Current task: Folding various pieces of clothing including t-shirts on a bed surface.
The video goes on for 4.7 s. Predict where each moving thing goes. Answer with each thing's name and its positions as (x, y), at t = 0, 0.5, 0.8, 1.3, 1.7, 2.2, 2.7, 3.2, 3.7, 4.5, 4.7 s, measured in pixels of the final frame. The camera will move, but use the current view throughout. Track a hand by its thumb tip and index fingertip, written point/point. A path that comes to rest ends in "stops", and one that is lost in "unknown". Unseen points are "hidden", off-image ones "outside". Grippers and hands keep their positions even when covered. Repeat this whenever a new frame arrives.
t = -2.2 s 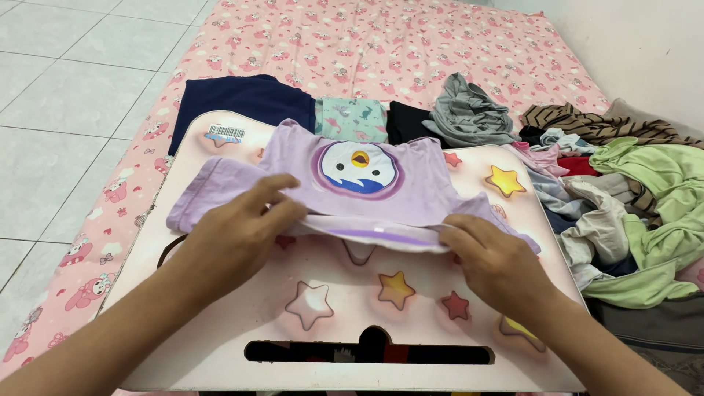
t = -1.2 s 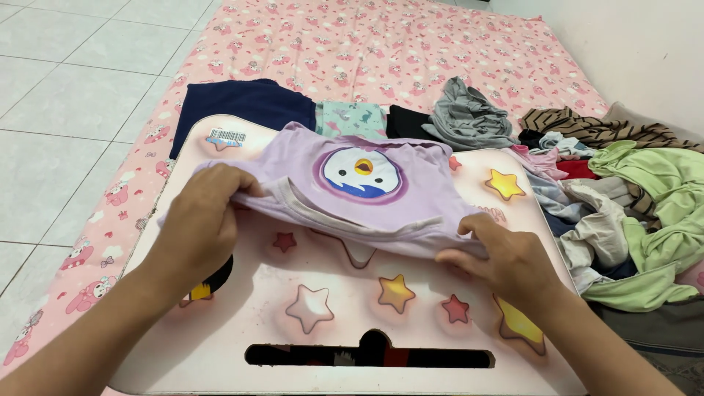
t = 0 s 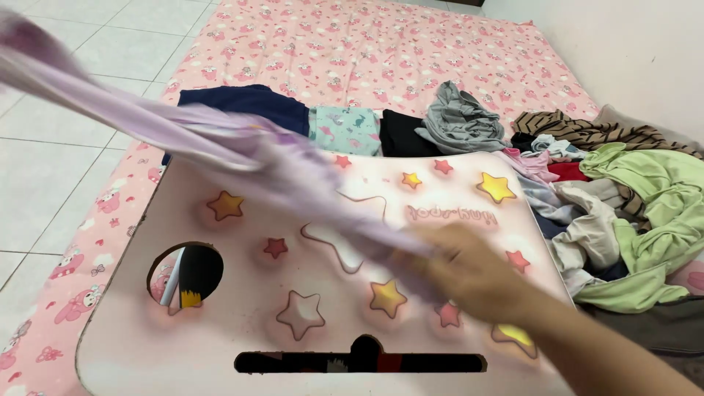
lavender penguin t-shirt: (259, 160) (379, 147) (418, 194) (389, 189) (386, 193) (381, 187) (358, 199) (346, 209) (339, 225) stops
right hand: (414, 257)/(401, 278) (515, 230)/(500, 254) (503, 280)/(535, 286) (416, 250)/(414, 214) (398, 221)/(401, 184) (385, 236)/(388, 197) (390, 261)/(388, 216) (400, 277)/(395, 226) (410, 326)/(398, 262) (422, 269)/(413, 237) (401, 189)/(399, 162)

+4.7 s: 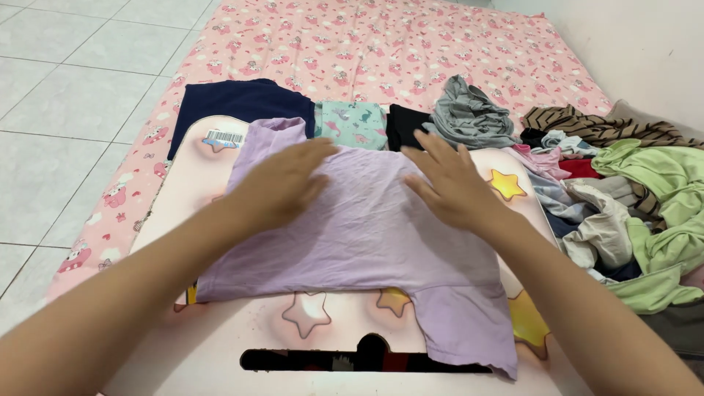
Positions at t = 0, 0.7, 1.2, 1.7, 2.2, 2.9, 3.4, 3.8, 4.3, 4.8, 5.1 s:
lavender penguin t-shirt: (352, 223) (353, 220) (352, 216) (348, 210) (350, 203) (352, 209) (363, 213) (363, 219) (357, 216) stops
left hand: (322, 182)/(332, 152) (292, 134)/(272, 127) (263, 113)/(258, 116) (243, 100)/(246, 113) (254, 94)/(248, 89) (258, 118)/(230, 74) (329, 251)/(333, 209) (263, 292)/(275, 261) (228, 279)/(250, 261) (211, 284)/(237, 264) (208, 289)/(236, 265)
right hand: (405, 183)/(403, 156) (418, 144)/(430, 137) (421, 142)/(425, 158) (427, 148)/(433, 161) (439, 138)/(440, 150) (439, 146)/(439, 121) (406, 237)/(400, 199) (466, 310)/(444, 276) (474, 375)/(443, 311) (508, 339)/(457, 305) (490, 306)/(463, 287)

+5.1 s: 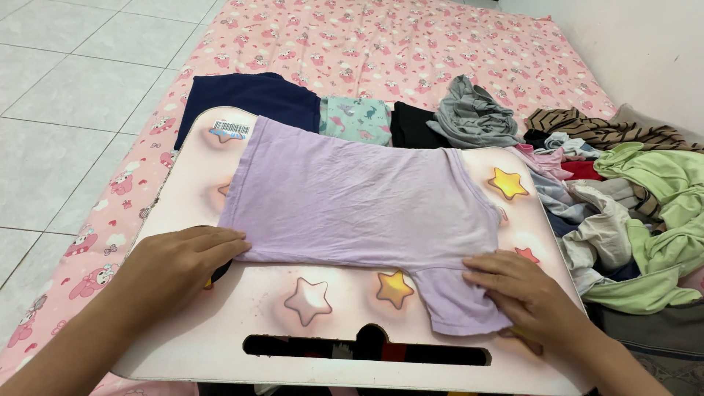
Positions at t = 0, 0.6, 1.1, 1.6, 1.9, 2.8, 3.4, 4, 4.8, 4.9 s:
lavender penguin t-shirt: (361, 204) (359, 234) (357, 205) (357, 214) (357, 235) (357, 222) (362, 230) stops
left hand: (216, 270)/(245, 248) (195, 308)/(239, 290) (231, 233)/(238, 230) (240, 237)/(231, 214) (234, 269)/(226, 231) (239, 226)/(220, 189) (242, 245)/(233, 206) (330, 287)/(342, 237) (294, 155)/(291, 130) (298, 146)/(290, 123)
right hand: (489, 298)/(464, 279) (522, 335)/(503, 336) (499, 225)/(478, 233) (487, 234)/(485, 241) (484, 282)/(501, 282) (489, 254)/(519, 222) (485, 267)/(515, 235) (416, 286)/(428, 227) (452, 157)/(470, 146) (439, 142)/(463, 156)

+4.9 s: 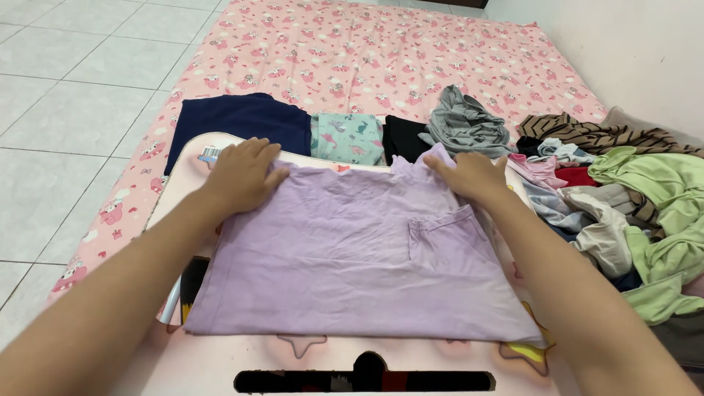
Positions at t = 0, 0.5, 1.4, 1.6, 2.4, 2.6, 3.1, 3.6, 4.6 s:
lavender penguin t-shirt: (354, 251) (356, 255) (356, 272) (354, 276) (355, 271) (353, 269) (366, 258) (365, 258) (390, 269)
left hand: (286, 169)/(277, 146) (268, 179)/(273, 164) (311, 229)/(311, 193) (314, 238)/(307, 202) (303, 232)/(295, 197) (309, 233)/(296, 193) (322, 210)/(314, 167) (327, 283)/(314, 227) (351, 383)/(388, 316)
right hand: (428, 158)/(454, 170) (434, 152)/(443, 128) (418, 234)/(422, 201) (414, 244)/(420, 210) (416, 240)/(433, 209) (417, 236)/(439, 208) (428, 238)/(475, 220) (403, 251)/(386, 214) (486, 298)/(435, 277)

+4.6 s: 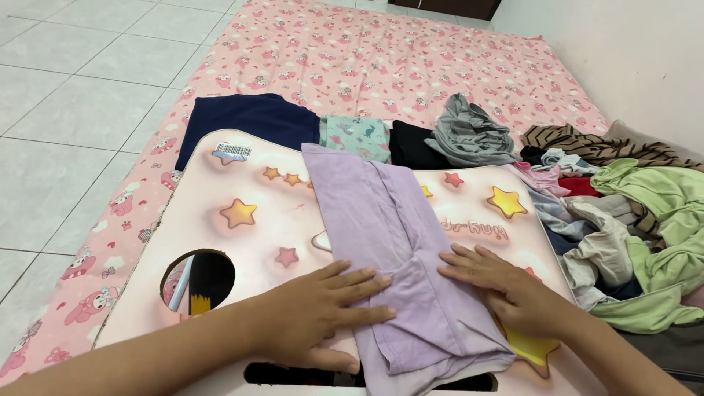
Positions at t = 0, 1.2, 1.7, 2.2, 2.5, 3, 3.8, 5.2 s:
lavender penguin t-shirt: (396, 264) (375, 212) (372, 236) (371, 222) (367, 232) (370, 230) (370, 228) (371, 234)
left hand: (356, 371)/(393, 308) (332, 207)/(343, 217) (331, 247)/(324, 206) (353, 199)/(360, 156) (368, 217)/(357, 177) (372, 213)/(357, 172) (373, 210)/(360, 174) (334, 194)/(315, 174)
right hand: (489, 296)/(440, 274) (435, 197)/(429, 210) (422, 220)/(414, 211) (386, 193)/(390, 168) (373, 207)/(382, 179) (375, 208)/(385, 176) (375, 202)/(384, 174) (405, 211)/(409, 188)

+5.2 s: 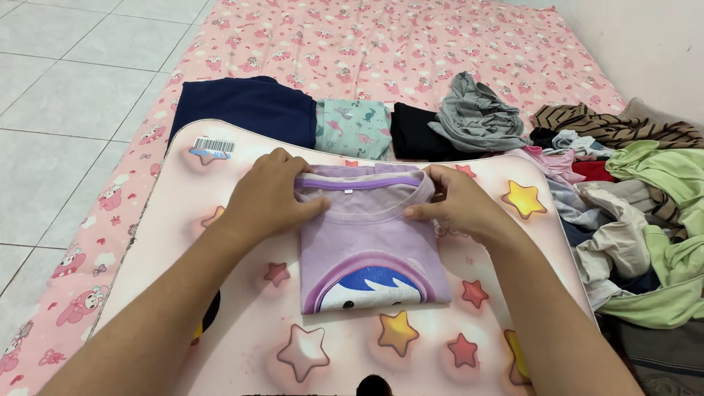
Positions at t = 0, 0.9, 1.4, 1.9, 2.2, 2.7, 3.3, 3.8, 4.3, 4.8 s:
lavender penguin t-shirt: (368, 242) (363, 224) (362, 222) (363, 220) (364, 221) (370, 229) (363, 250) (365, 234) (380, 146) (357, 119)
left hand: (327, 199)/(306, 176) (306, 163)/(315, 155) (304, 142)/(304, 146) (307, 148)/(302, 143) (306, 129)/(304, 115) (350, 205)/(360, 171) (356, 271)/(346, 220) (323, 298)/(345, 257) (349, 98)/(344, 110) (331, 136)/(331, 139)
right hand: (407, 216)/(411, 190) (398, 185)/(415, 154) (319, 283)/(316, 232) (321, 281)/(312, 232) (319, 282)/(311, 233) (326, 300)/(315, 251) (368, 239)/(370, 199) (418, 302)/(392, 262) (438, 112)/(433, 123) (396, 152)/(394, 153)

